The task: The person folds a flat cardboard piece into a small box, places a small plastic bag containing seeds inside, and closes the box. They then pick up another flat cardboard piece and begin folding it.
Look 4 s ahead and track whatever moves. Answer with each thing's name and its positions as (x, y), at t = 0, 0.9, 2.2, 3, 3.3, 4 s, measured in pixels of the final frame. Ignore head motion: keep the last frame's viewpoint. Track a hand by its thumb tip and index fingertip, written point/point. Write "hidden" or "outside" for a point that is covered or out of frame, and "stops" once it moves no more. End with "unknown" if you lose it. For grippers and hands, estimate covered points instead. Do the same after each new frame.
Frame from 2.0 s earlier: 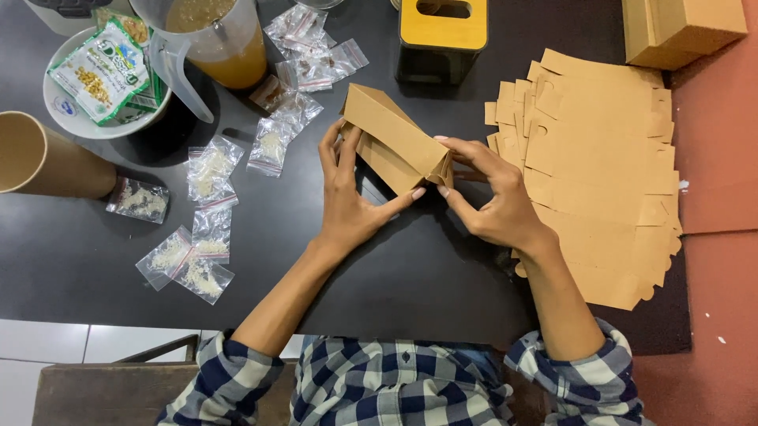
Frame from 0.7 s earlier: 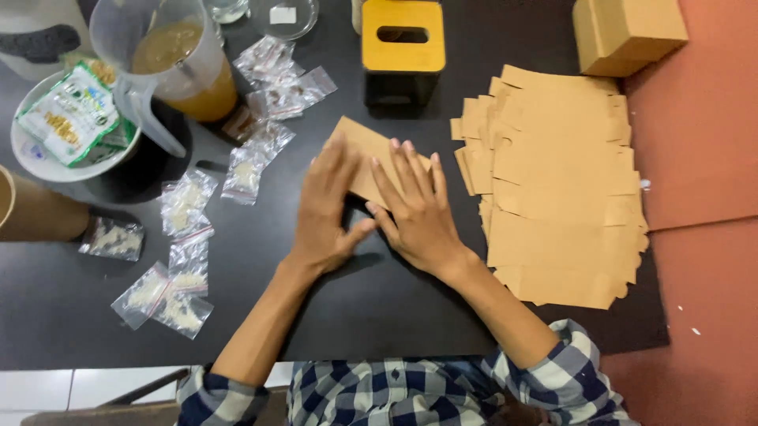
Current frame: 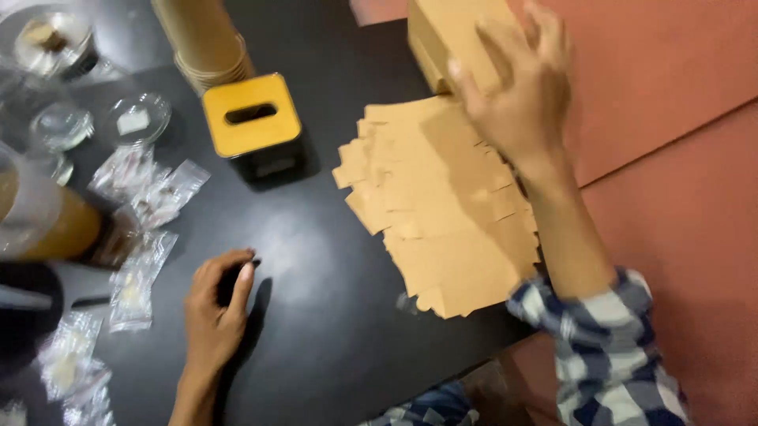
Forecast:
folded brown cardboard box: (474, 41) outside (462, 25) stops
flat die-cut cardboard box blank: (456, 204) (456, 204) (456, 197) (460, 196) (437, 196) (358, 286)
left hand: (246, 270)/(253, 259) (233, 263)/(242, 261) (247, 272)/(255, 267) (250, 276)/(247, 259) (259, 281)/(248, 260) (251, 307)/(229, 256)
right hand: (460, 66)/(480, 34) (449, 15)/outside (389, 258)/(414, 220) (438, 235)/(447, 242) (504, 213)/(513, 205) (397, 239)/(398, 230)

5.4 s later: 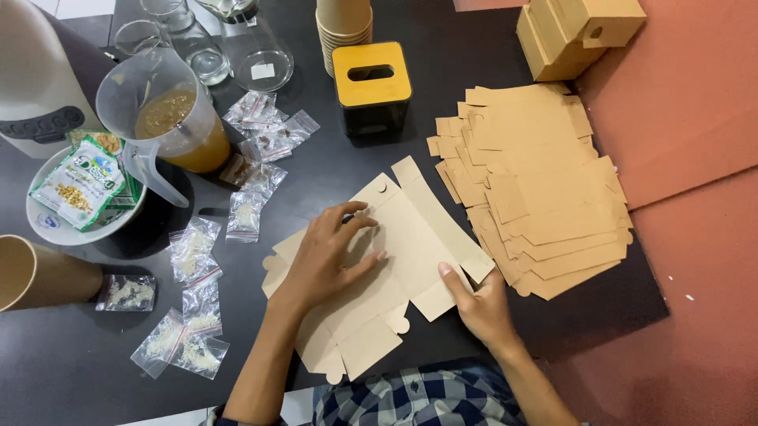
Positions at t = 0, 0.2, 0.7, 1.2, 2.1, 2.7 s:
flat die-cut cardboard box blank: (373, 270) (356, 281) (338, 273) (341, 266) (338, 257) (335, 253)
left hand: (381, 255)/(378, 224) (391, 272)/(380, 231) (408, 276)/(386, 209) (411, 282)/(401, 215) (413, 281)/(390, 199) (413, 286)/(392, 206)
right hand: (438, 266)/(445, 244) (455, 277)/(447, 252) (423, 301)/(415, 287) (415, 315)/(406, 297) (404, 203)/(393, 172) (418, 267)/(391, 167)

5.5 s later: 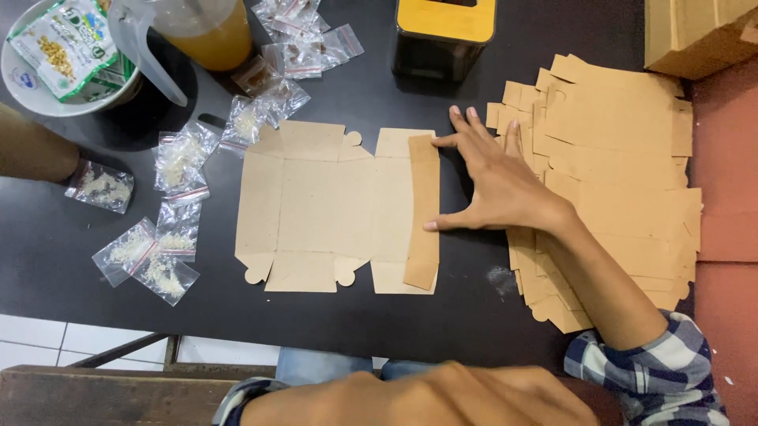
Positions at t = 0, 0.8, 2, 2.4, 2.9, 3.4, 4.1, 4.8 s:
flat die-cut cardboard box blank: (339, 208) (338, 209) (343, 217) (343, 217) (344, 216) (347, 177) (346, 212) (344, 225)
left hand: outside (270, 223)/(207, 198) (294, 236)/(240, 203) (295, 234)/(241, 205) (292, 235)/(239, 198) (294, 218)/(284, 204) (177, 236)/(218, 228) (413, 231)/(414, 177)
right hand: (427, 231)/(434, 138) (427, 243)/(434, 143) (429, 248)/(431, 153) (428, 264)/(428, 152) (434, 186)/(430, 157) (415, 198)/(443, 142) (481, 143)/(464, 161) (440, 212)/(425, 212)

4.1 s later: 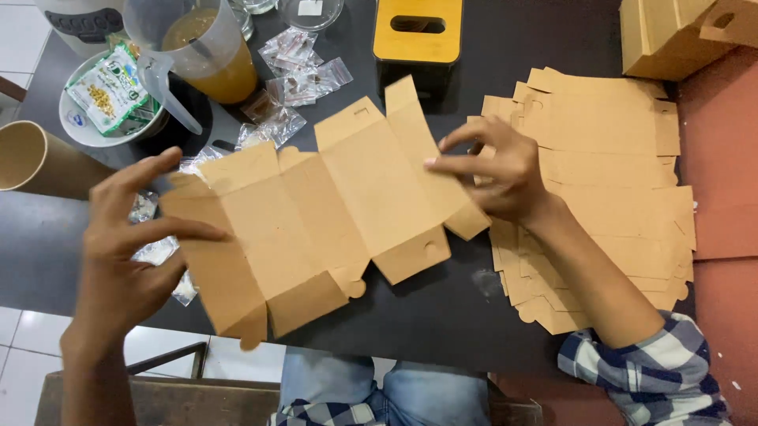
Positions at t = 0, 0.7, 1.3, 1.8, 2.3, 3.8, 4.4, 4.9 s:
flat die-cut cardboard box blank: (326, 213) (332, 229) (333, 227) (326, 218) stops
left hand: (186, 236)/(218, 228) (396, 234)/(396, 185) (407, 275)/(420, 166) (394, 281)/(413, 164) stops
right hand: (448, 150)/(430, 165) (420, 216)/(405, 215) (424, 189)/(432, 170) (410, 233)/(420, 165) (402, 258)/(407, 154) (404, 259)/(406, 159) (418, 195)/(433, 128) (400, 267)/(395, 150)

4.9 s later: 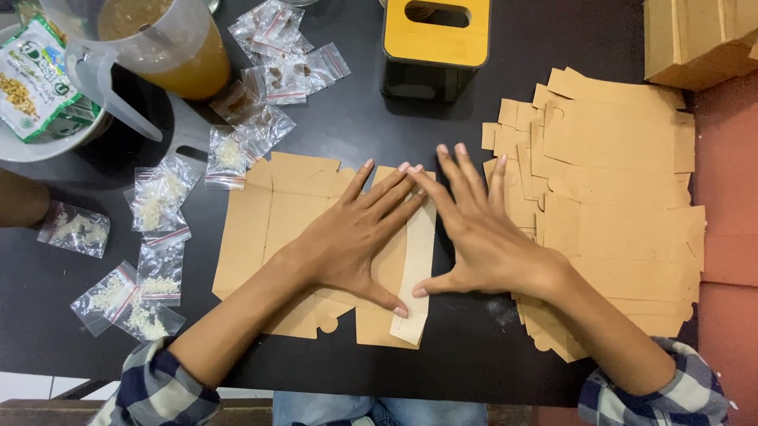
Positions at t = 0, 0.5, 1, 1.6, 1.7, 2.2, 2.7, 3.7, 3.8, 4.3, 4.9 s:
flat die-cut cardboard box blank: (326, 248) (327, 248) (327, 249) (327, 250) (327, 252) (322, 257) (321, 264) (373, 261) (372, 263) (377, 287) (374, 300)
left hand: (407, 320)/(429, 188) (407, 320)/(430, 188) (407, 320)/(430, 190) (408, 319)/(430, 187) (406, 317)/(428, 186) (406, 276)/(378, 130) (389, 244)/(370, 136) (411, 327)/(386, 248) (415, 329)/(392, 256) (397, 357)/(400, 291) (406, 420)/(407, 386)
right hand: (411, 297)/(408, 167) (425, 252)/(446, 133) (427, 231)/(450, 126) (399, 316)/(397, 181) (410, 300)/(406, 171) (420, 210)/(393, 179) (444, 277)/(436, 268) (432, 351)/(464, 301) (440, 357)/(464, 331) (438, 383)/(446, 382) (416, 422)/(419, 394)

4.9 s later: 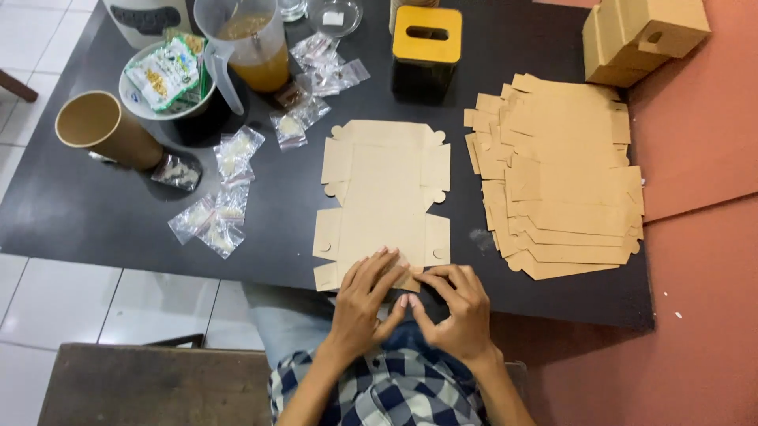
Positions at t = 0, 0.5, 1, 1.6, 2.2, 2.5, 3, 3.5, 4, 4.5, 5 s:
flat die-cut cardboard box blank: (384, 204) (383, 203) (380, 201) (380, 200) (379, 202) (378, 203) (377, 203) (378, 202) (381, 200) (394, 187) (395, 185)
left hand: (406, 296)/(406, 264) (407, 280)/(411, 271) (404, 274)/(408, 266) (399, 270)/(404, 265) (399, 275)/(403, 268) (398, 275)/(403, 268) (398, 273)/(403, 268) (398, 274)/(403, 268) (403, 273)/(406, 267) (407, 264)/(412, 252) (350, 270)/(305, 237)
right hand: (413, 296)/(416, 275) (413, 280)/(418, 252) (419, 266)/(418, 242) (415, 272)/(422, 229) (414, 281)/(422, 229) (412, 281)/(422, 229) (417, 267)/(424, 231) (412, 282)/(422, 229) (422, 254)/(426, 233) (415, 270)/(420, 233) (402, 272)/(366, 226)

